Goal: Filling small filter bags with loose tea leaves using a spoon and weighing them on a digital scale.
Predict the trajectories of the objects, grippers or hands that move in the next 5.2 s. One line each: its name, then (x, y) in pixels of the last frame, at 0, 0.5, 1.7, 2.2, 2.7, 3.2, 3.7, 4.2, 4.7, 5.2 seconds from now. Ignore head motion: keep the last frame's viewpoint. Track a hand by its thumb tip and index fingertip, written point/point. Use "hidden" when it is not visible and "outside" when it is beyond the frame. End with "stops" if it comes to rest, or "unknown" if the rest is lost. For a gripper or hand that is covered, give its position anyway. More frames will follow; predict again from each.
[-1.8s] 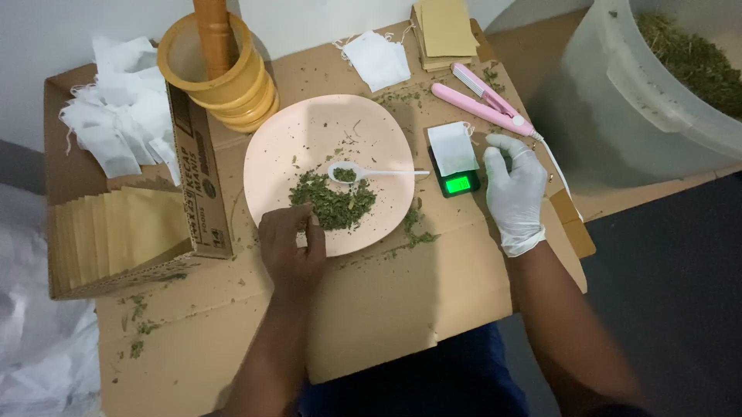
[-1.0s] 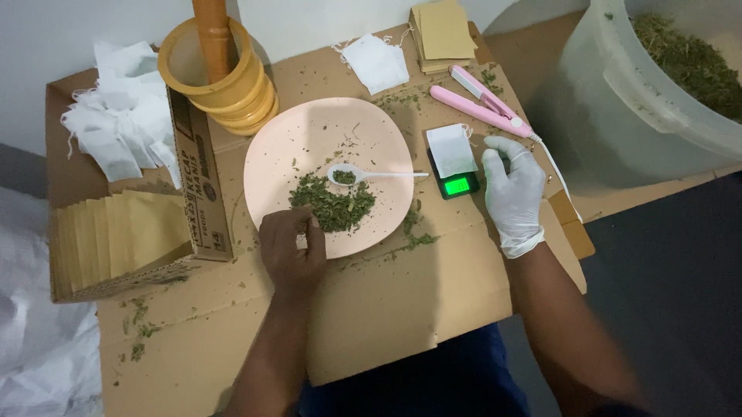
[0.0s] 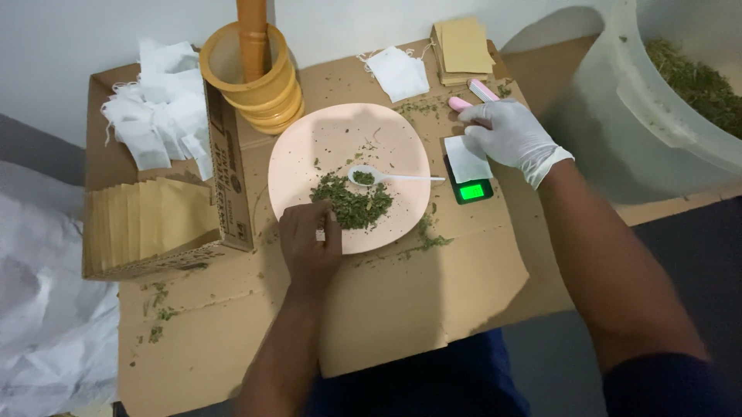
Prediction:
white filter bag: (466, 160) (466, 160) (323, 198) (304, 202) (301, 208) (312, 207) (317, 206) (325, 204) (322, 183) (337, 179)
white plastic spoon: (392, 177) (392, 177) (392, 177) (387, 173) (384, 171) (359, 171) (363, 168) (355, 188) (361, 169) (366, 169)
left hand: (325, 211)/(332, 204) (324, 212)/(329, 203) (308, 199)/(305, 191) (284, 200)/(288, 205) (283, 208)/(290, 215) (294, 208)/(298, 210) (299, 206)/(302, 206) (303, 207)/(301, 195) (315, 208)/(290, 184) (327, 204)/(307, 180)
right hand: (458, 137)/(451, 123) (461, 141)/(455, 129) (369, 168)/(365, 145) (397, 182)/(399, 168) (396, 176)/(396, 171) (377, 178)/(374, 173) (379, 175)/(374, 164) (376, 186)/(384, 198) (373, 174)/(367, 165) (371, 164)/(368, 152)

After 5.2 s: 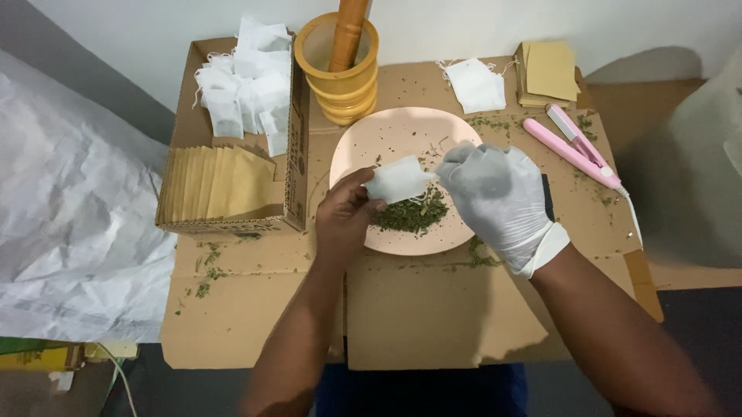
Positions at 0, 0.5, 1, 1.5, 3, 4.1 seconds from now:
left hand: (385, 203)/(371, 176) (381, 195)/(370, 171) (375, 172)/(378, 154) stops
right hand: (443, 173)/(441, 161) (435, 171)/(435, 167) (443, 171)/(437, 162) (441, 172)/(436, 171) (439, 174)/(429, 168) (434, 177)/(422, 168)

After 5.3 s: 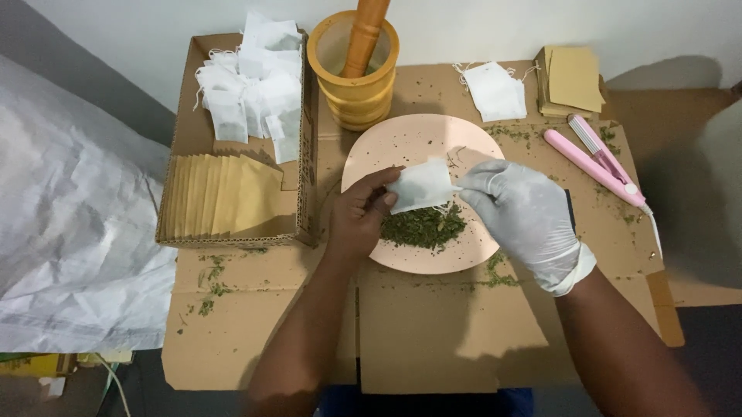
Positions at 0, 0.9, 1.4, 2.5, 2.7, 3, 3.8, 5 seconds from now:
white filter bag: (421, 185) (415, 183) (420, 186) (400, 177) (395, 173) (388, 178) (409, 191) (397, 192)
white plastic spoon: (453, 188) (457, 184) (451, 192) (482, 173) (478, 186) (467, 196) hidden (474, 201)
left hand: (393, 193)/(396, 173) (384, 189)/(386, 171) (404, 200)/(400, 175) (390, 189)/(376, 160) (392, 188)/(373, 158) (373, 183)/(367, 171) (392, 192)/(396, 190) (389, 189)/(389, 186)
right hand: (468, 191)/(459, 186) (475, 193)/(468, 179) (465, 197)/(457, 187) (501, 185)/(497, 172) (494, 197)/(493, 190) (482, 207)/(484, 201) (427, 186)/(436, 146) (598, 238)/(586, 227)

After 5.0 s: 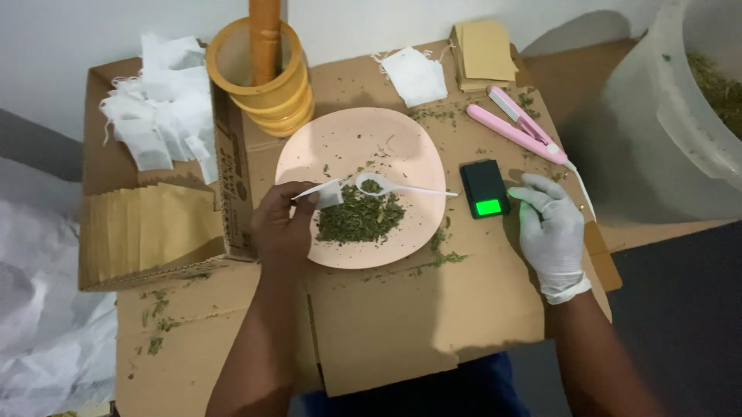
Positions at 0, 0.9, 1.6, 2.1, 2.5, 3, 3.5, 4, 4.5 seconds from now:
right hand: (526, 202)/(512, 193) (524, 204)/(508, 196) (495, 197)/(483, 178) (502, 191)/(483, 178) (502, 190)/(481, 178) (506, 200)/(490, 173) (539, 199)/(530, 156) (530, 193)/(528, 157) (381, 206)/(379, 176)

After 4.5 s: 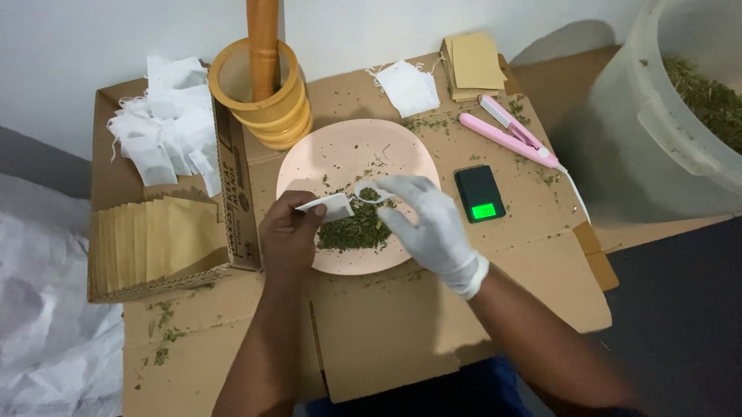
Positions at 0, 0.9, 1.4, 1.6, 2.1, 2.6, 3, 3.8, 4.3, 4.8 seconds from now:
white filter bag: (332, 206) (339, 209) (482, 165) (495, 166) (490, 165) (486, 167) (480, 173) stops
left hand: (320, 205)/(316, 206) (328, 210)/(322, 204) (313, 201)/(310, 191) stops
right hand: (379, 211)/(375, 182) (361, 208)/(357, 178) (499, 176)/(506, 141) (515, 177)/(523, 137) (500, 175)/(506, 134) (497, 179)/(504, 138) (498, 180)/(503, 142) (524, 169)/(523, 146) stops

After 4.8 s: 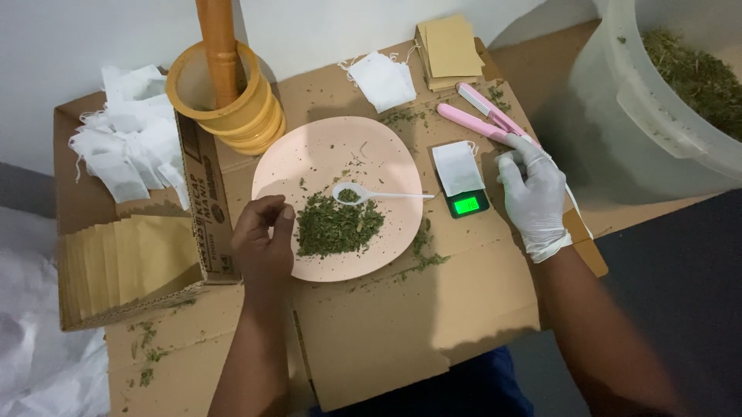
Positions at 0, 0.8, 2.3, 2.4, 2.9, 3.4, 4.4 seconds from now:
white filter bag: (458, 167) (458, 167) (458, 167) (458, 167) (458, 167) (452, 169) (362, 189)
left hand: (280, 208)/(279, 198) (281, 208)/(280, 198) (282, 208)/(281, 198) (283, 207)/(282, 197) (283, 209)/(281, 200) (284, 209)/(281, 198) (308, 220)/(299, 201)
right hand: (506, 158)/(504, 136) (506, 159)/(504, 136) (505, 159)/(505, 136) (506, 158)/(505, 136) (501, 158)/(500, 132) (447, 153)/(449, 138) (373, 171)/(363, 163)

